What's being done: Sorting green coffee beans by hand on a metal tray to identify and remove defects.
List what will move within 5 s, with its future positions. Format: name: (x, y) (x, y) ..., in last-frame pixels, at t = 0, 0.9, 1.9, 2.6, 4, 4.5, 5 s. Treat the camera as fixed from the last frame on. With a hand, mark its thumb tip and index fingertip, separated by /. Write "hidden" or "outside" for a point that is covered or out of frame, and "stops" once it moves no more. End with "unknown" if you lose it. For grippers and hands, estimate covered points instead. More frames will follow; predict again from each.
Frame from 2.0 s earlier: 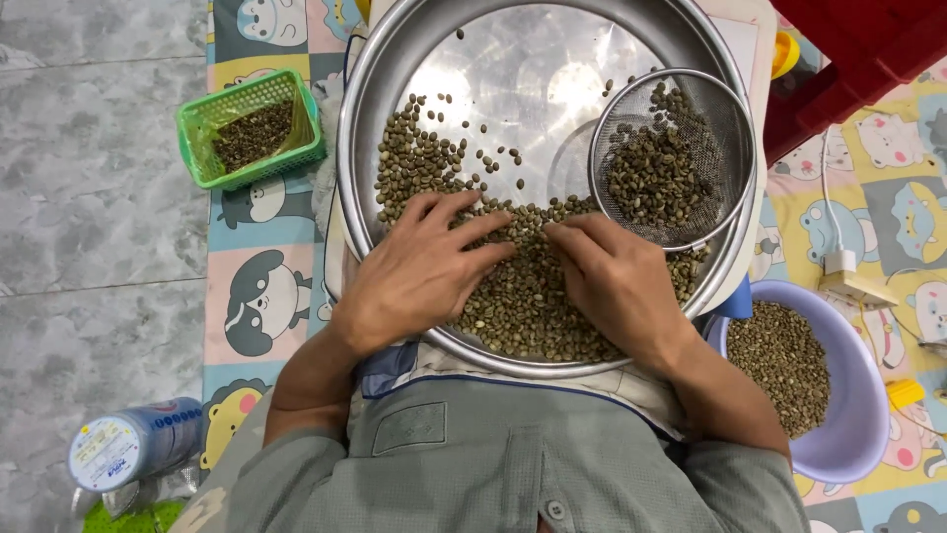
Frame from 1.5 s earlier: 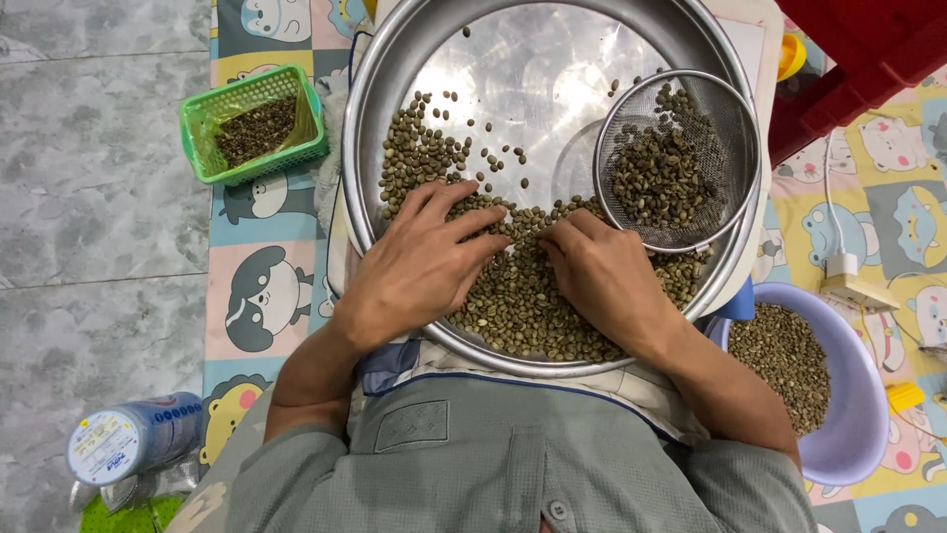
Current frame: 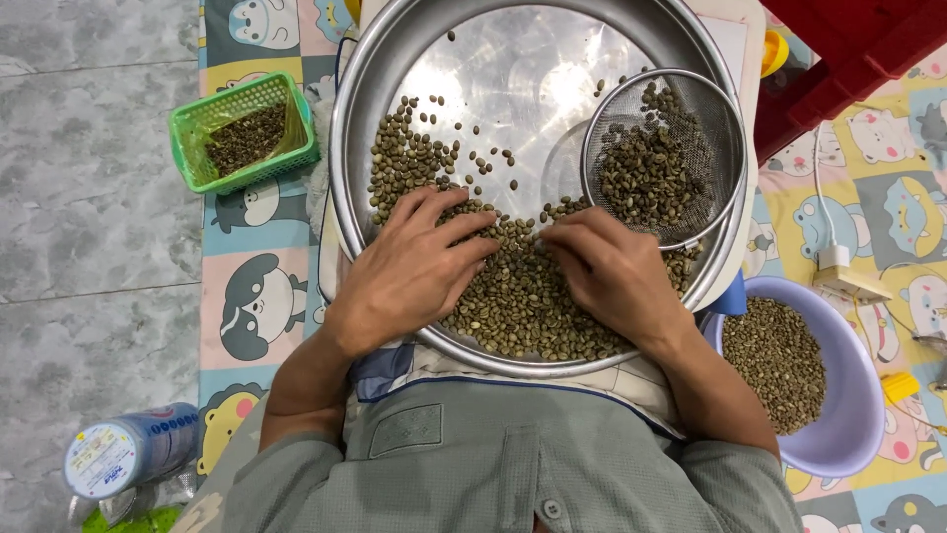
right hand: (559, 244)/(546, 237) (545, 252)/(536, 253) (560, 252)/(545, 248) (539, 270)/(536, 263) (545, 262)/(535, 260) (548, 259)/(545, 261) (540, 264)/(542, 264)

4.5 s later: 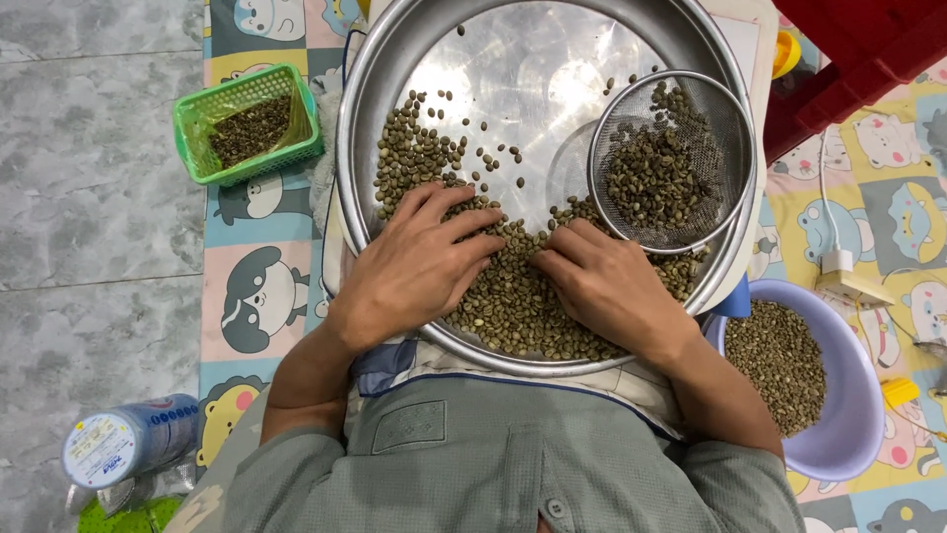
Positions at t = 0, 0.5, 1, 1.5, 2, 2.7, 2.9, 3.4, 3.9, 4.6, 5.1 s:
left hand: (486, 260)/(490, 248) (484, 260)/(492, 248) (485, 260)/(491, 248) (485, 260)/(491, 248) (481, 264)/(495, 239) (481, 262)/(497, 241) (497, 291)/(513, 278) (502, 273)/(504, 267) (487, 287)/(487, 273) (486, 243)/(499, 240) (482, 264)/(489, 270)
right hand: (552, 261)/(548, 263) (544, 266)/(545, 266) (546, 256)/(547, 254) (571, 249)/(565, 242) (639, 200)/(646, 173) (538, 272)/(537, 263) (533, 272)/(539, 251) (660, 195)/(653, 186) (539, 283)/(527, 278) (595, 235)/(597, 226) (526, 265)/(525, 265)

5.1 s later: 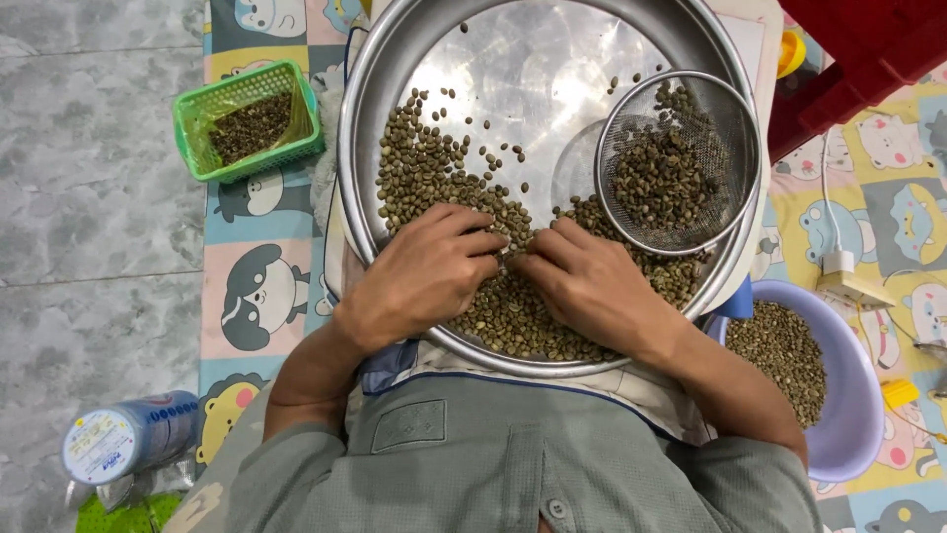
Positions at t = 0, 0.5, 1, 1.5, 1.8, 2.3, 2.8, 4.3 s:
green coffee beans: (515, 296) (508, 293) (535, 282) (514, 287) (516, 289) (533, 281) (526, 270) (526, 282)
left hand: (486, 262)/(492, 268) (482, 230)/(485, 237) (475, 245)/(493, 243) (466, 225)/(487, 232) (472, 227)/(489, 240) (476, 242)/(484, 257) (498, 267)/(501, 261) (485, 239)/(499, 238)
right hand: (530, 264)/(528, 263) (531, 258)/(535, 254) (663, 165)/(658, 152) (524, 247)/(522, 247) (524, 239)/(531, 240) (604, 217)/(599, 207) (530, 337)/(530, 326) (565, 274)/(551, 265)

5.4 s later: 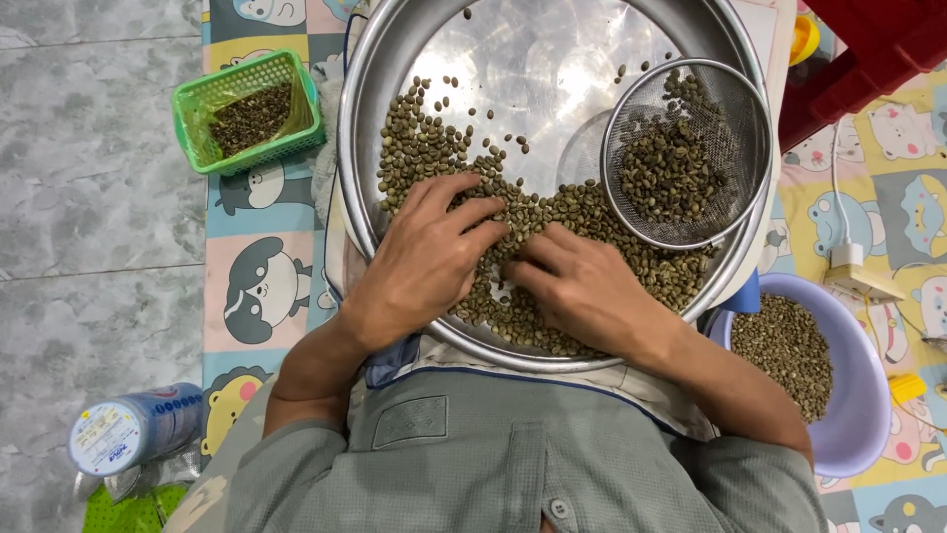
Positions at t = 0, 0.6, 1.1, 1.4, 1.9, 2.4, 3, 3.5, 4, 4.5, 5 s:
green coffee beans: (512, 289) (503, 294) (505, 289) (536, 277) (510, 280) (512, 279) (505, 279) (506, 276) (503, 276) (503, 276) (534, 274)
left hand: (466, 234)/(501, 229) (477, 233)/(497, 232) (485, 236)/(495, 234) (497, 258)/(503, 250) (474, 223)/(484, 224) (483, 233)/(490, 237) (485, 240)/(488, 240) (484, 223)/(490, 226) (482, 223)/(491, 227) (482, 223)/(488, 224) (484, 234)/(507, 213)
right hand: (530, 271)/(519, 273) (505, 277)/(511, 275) (519, 268)/(519, 265) (681, 172)/(692, 146) (532, 259)/(524, 254) (542, 264)/(539, 262) (534, 288)/(525, 284) (527, 285)/(529, 285) (520, 285)/(524, 286) (521, 284)/(527, 275) (667, 152)/(677, 160)

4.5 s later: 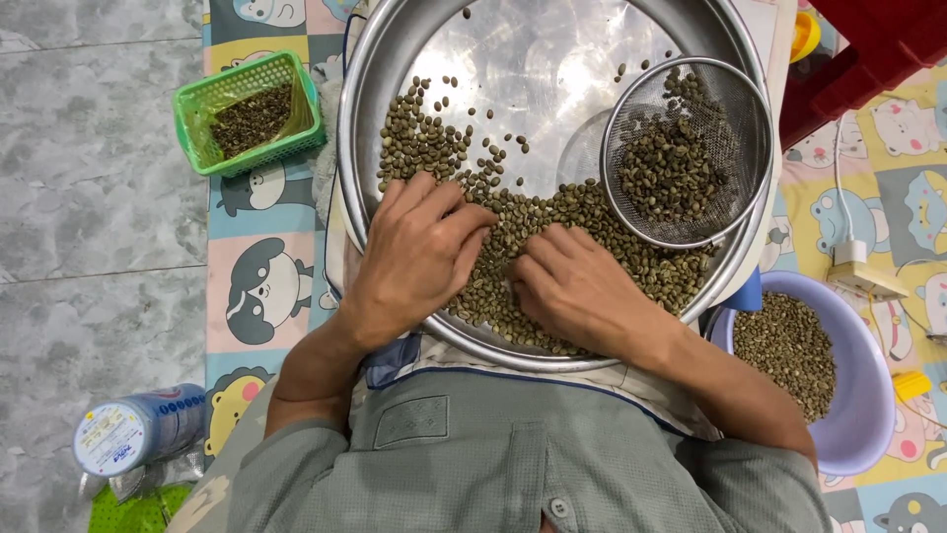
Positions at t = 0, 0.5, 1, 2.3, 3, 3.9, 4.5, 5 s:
green coffee beans: (503, 275) (534, 273) (518, 280) (514, 280) (516, 280) (515, 280) (511, 282) (519, 279)
left hand: (481, 223)/(487, 223) (484, 234)/(507, 212) (483, 221)/(488, 222) (470, 215)/(487, 212) (468, 216)/(485, 216) (472, 211)/(484, 213) (475, 212)/(487, 217) (482, 226)/(494, 230)
right hand: (522, 284)/(527, 274) (666, 149)/(677, 157) (513, 219)/(515, 218) (524, 216)/(531, 212) (517, 216)/(510, 220) (504, 231)/(509, 225) (514, 250)/(515, 251) (538, 240)/(525, 238)

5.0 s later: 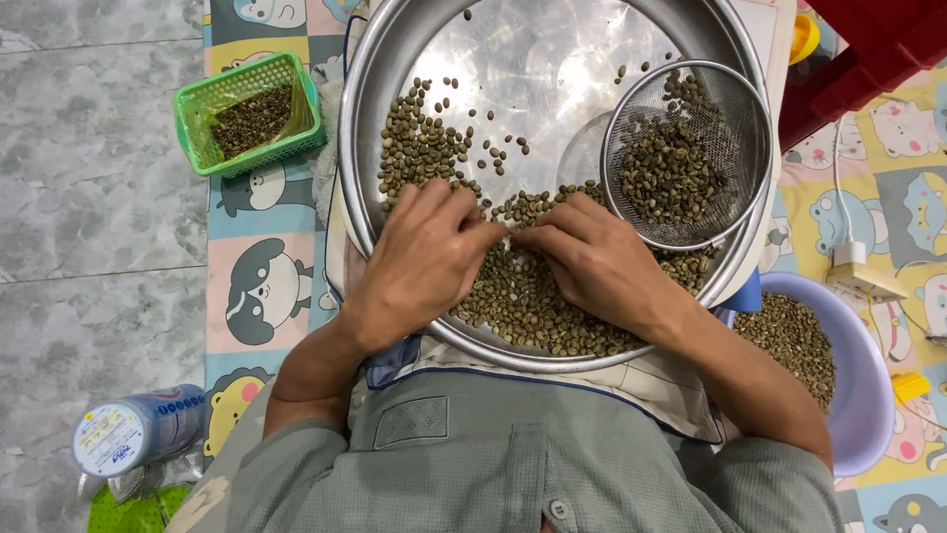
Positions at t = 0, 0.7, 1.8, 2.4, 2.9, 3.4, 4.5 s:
green coffee beans: (521, 281) (513, 285) (516, 283) (511, 281) (545, 277) (524, 281) (521, 281)
left hand: (484, 228)/(496, 232) (484, 234)/(493, 238) (486, 230)/(496, 233) (489, 235)/(494, 226) (499, 270)/(520, 244) (496, 238)/(494, 232) (483, 205)/(491, 204)
right hand: (540, 242)/(527, 240) (523, 258)/(526, 257) (542, 261)/(542, 266) (529, 272)/(533, 256) (636, 174)/(628, 164) (540, 219)/(541, 220) (521, 187)/(534, 204)

